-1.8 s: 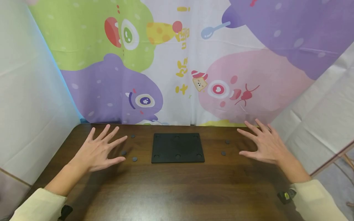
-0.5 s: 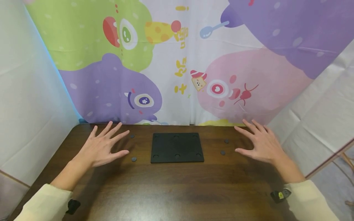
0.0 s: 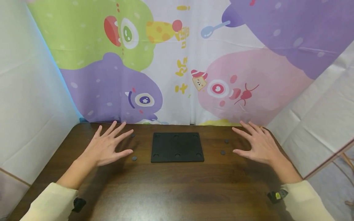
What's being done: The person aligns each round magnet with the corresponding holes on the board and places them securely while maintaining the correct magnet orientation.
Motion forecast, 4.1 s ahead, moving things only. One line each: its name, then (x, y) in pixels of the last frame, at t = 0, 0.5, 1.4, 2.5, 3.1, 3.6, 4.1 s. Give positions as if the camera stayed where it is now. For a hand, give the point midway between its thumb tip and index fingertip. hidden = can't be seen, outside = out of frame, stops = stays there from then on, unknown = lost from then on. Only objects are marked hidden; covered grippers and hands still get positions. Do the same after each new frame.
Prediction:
left hand: (133, 139) (137, 139) (143, 138) (152, 141) (156, 141) (158, 143) (160, 144)
right hand: (229, 138) (226, 139) (223, 140) (220, 142) (218, 143) (217, 143) (215, 143)

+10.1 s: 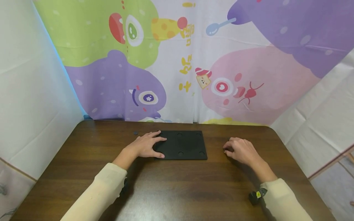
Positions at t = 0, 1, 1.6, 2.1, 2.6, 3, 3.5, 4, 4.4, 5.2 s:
small round gray magnet: (226, 149) (221, 149) (217, 149) (213, 149) (210, 149) (206, 150) (203, 150) (202, 152) stops
right hand: (221, 149) (216, 148) (212, 148) (209, 148) (206, 149) (202, 149) (199, 149) (199, 151) stops

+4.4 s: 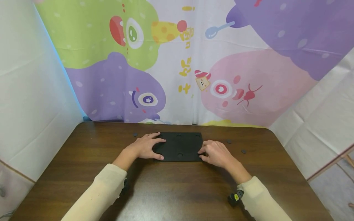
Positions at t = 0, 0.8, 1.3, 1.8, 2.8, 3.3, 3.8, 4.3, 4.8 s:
right hand: (197, 153) (198, 154) (197, 154) (198, 154) (198, 152) (200, 152) (202, 150) (205, 150) (207, 149)

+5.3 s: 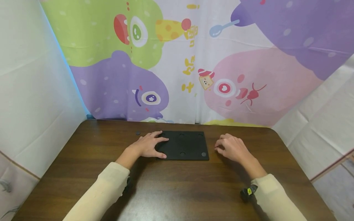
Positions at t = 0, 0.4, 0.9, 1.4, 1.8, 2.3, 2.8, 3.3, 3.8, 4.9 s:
right hand: (213, 147) (216, 146) (218, 145) (220, 143) (221, 141) (222, 139) (224, 138) (225, 139) stops

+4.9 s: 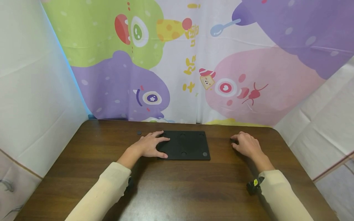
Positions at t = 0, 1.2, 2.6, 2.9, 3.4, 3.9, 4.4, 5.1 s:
small round gray magnet: (233, 141) (233, 142) (231, 140) (229, 139) (226, 140) (222, 139) (220, 139) (215, 138)
right hand: (227, 140) (227, 141) (225, 139) (224, 139) (221, 139) (217, 138) (215, 138) (211, 136)

